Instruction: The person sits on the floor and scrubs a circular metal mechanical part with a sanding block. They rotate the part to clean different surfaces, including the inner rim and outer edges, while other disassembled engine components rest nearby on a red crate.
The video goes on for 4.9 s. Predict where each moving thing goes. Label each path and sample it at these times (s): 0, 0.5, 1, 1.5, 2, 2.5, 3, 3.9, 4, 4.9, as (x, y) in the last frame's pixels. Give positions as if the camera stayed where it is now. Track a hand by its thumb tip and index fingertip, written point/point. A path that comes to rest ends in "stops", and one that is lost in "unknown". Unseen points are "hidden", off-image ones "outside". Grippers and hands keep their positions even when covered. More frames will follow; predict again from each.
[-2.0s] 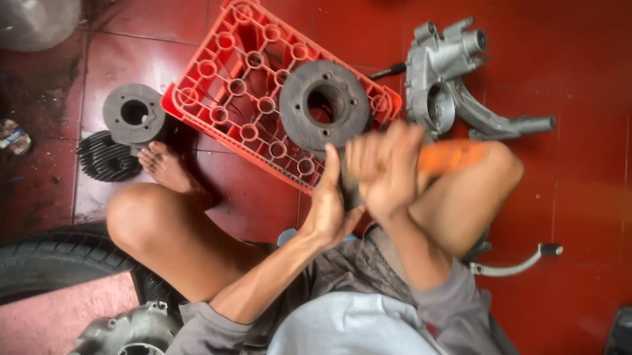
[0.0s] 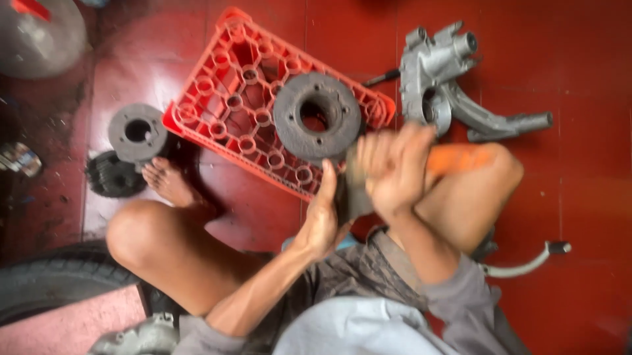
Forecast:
orange-handled paintbrush: (423, 161) (397, 190) (390, 208) (393, 205) (544, 180) (383, 199) (356, 207) stops
gray sandpaper sheet: (354, 195) (358, 182) (359, 173) (358, 166) (361, 177) (369, 177) (390, 172) (402, 169) (365, 177) (344, 186)
left hand: (332, 155)/(368, 157) (319, 147)/(371, 148) (305, 136)/(355, 137) (306, 143)/(347, 145) (297, 151)/(363, 146) (310, 140)/(374, 138) (366, 131)/(392, 135) (301, 70)/(303, 67) (301, 78)/(302, 74) (321, 179)/(328, 191)
right hand: (423, 145)/(386, 181) (402, 171)/(366, 199) (406, 180)/(370, 212) (413, 183)/(375, 208) (586, 156)/(523, 171) (382, 196)/(393, 189) (452, 193)/(412, 186) (402, 183)/(396, 165) (382, 191)/(365, 168) (376, 201)/(373, 169)

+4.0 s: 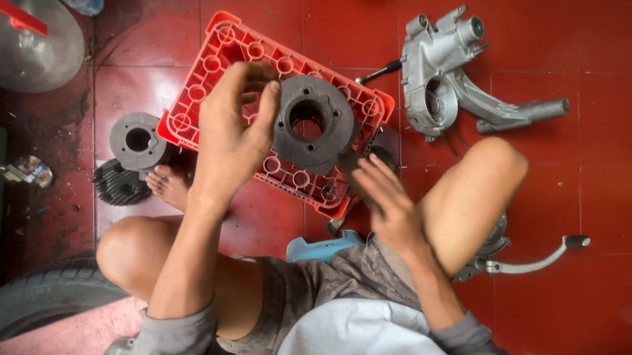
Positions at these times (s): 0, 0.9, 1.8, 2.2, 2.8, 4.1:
gray sandpaper sheet: (359, 179) (340, 189) (331, 189) (333, 205) (340, 203) (354, 138)
left hand: (277, 86)/(279, 81) (315, 182)/(323, 194) (311, 182)/(316, 196) (322, 176)/(324, 187) (327, 174)/(328, 186) (287, 133)/(264, 97)
right hand: (379, 193)/(359, 171) (375, 201)/(369, 169) (362, 168)/(352, 183) (335, 171)/(338, 183) (335, 168)/(339, 180) (353, 132)/(358, 124)

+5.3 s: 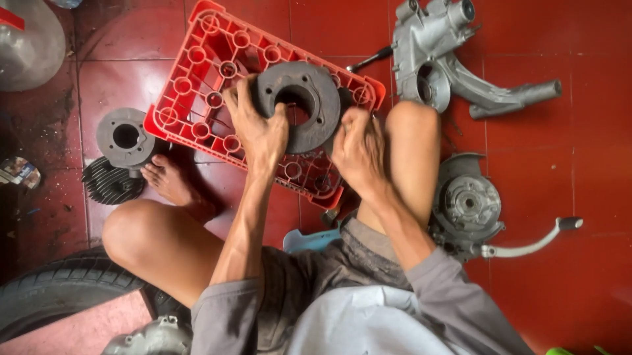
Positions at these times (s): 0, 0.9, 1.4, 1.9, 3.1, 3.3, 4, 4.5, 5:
gray sandpaper sheet: (338, 133) (338, 133) (344, 120) (341, 122) (359, 141) (350, 126) (349, 104) (337, 136) (341, 128)
right hand: (346, 125)/(346, 117) (347, 120)/(352, 114) (348, 112)/(354, 108) (348, 120)/(349, 119) (372, 127)/(387, 133) (356, 119)/(370, 110) (359, 113)/(363, 108) (348, 124)/(362, 108) (352, 130)/(348, 131)

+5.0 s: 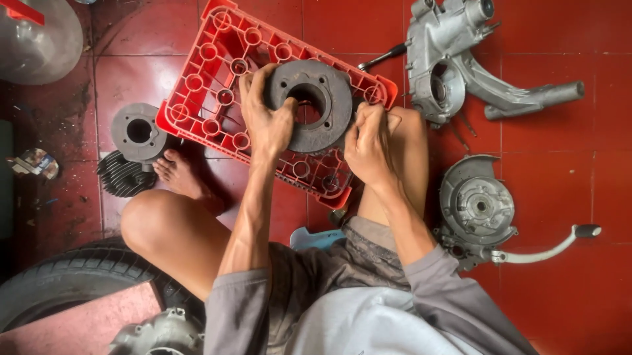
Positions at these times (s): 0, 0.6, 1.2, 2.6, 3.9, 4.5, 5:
gray sandpaper sheet: (352, 128) (352, 135) (355, 134) (360, 97) (336, 146) (354, 175) (400, 208)
left hand: (289, 102)/(275, 67) (292, 108)/(273, 72) (293, 107)/(271, 72) (293, 103)/(273, 69) (294, 104)/(272, 69) (290, 100)/(275, 62) (286, 94)/(291, 50)
right hand: (363, 130)/(359, 132) (353, 140)/(353, 141) (353, 137)/(361, 134) (366, 105)/(369, 107) (351, 138)/(352, 147) (361, 168)/(374, 176) (409, 159)/(374, 154)

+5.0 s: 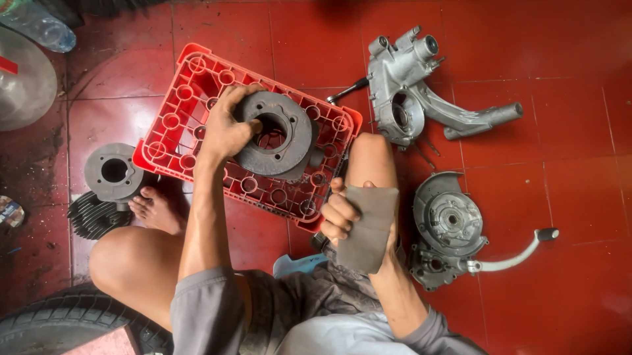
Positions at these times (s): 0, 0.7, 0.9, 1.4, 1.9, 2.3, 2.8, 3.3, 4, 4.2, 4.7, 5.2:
gray sandpaper sheet: (367, 227) (349, 251) (267, 130) (272, 115) (285, 111) (239, 106) (294, 120) (341, 120) (322, 181) (304, 158) (328, 142) (309, 187)
round finned metal engine cylinder: (273, 133) (293, 137) (283, 123) (291, 142) (292, 145) (258, 134) (252, 133) (243, 136) (242, 135) (244, 135) (242, 136) (235, 138)
left hand: (258, 130)/(260, 91) (342, 228)/(334, 232) (227, 149)/(218, 127) (242, 112)/(244, 110) (252, 114)/(260, 118) (211, 108)/(217, 112) (261, 119)/(263, 129) (242, 117)/(258, 109) (296, 146)/(283, 145) (295, 146)/(287, 155) (299, 142)/(292, 142) (275, 131)/(276, 118)
right hand: (371, 182)/(339, 179) (347, 215)/(326, 214) (340, 164)/(335, 153) (311, 132)/(330, 123) (312, 135)/(326, 136) (279, 128)/(301, 120) (321, 100)/(306, 108) (325, 120)/(342, 98) (329, 169)/(342, 158) (333, 144)/(329, 123) (323, 133)/(346, 130) (299, 178)/(298, 166)

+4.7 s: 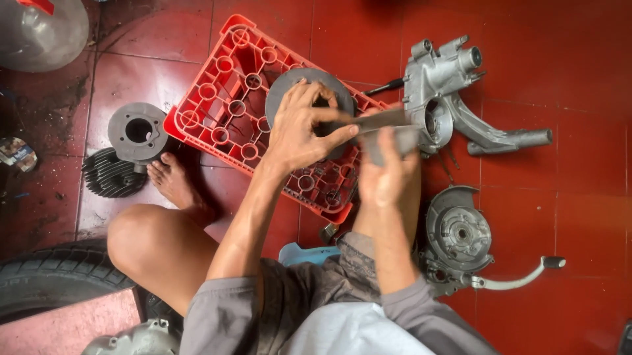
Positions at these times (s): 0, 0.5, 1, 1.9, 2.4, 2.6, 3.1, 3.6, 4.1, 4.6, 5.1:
gray sandpaper sheet: (383, 133) (351, 175) (331, 166) (330, 173) (331, 174) (330, 180) (344, 159) (337, 172) (320, 179) (324, 169) (329, 170)
left hand: (355, 128)/(345, 128) (333, 113)/(335, 100) (330, 114)/(332, 100) (342, 109)/(328, 75) (347, 98)/(322, 68) (347, 98)/(323, 68) (347, 94)/(325, 67) stops
right hand: (381, 124)/(402, 124) (343, 165)/(343, 153) (355, 163)/(339, 158) (327, 165)/(336, 155) (326, 173)/(336, 157) (334, 168)/(333, 159) (346, 150)/(351, 143) (347, 143)/(347, 139) (329, 165)/(338, 159) (325, 161)/(339, 152) (328, 165)/(341, 152)

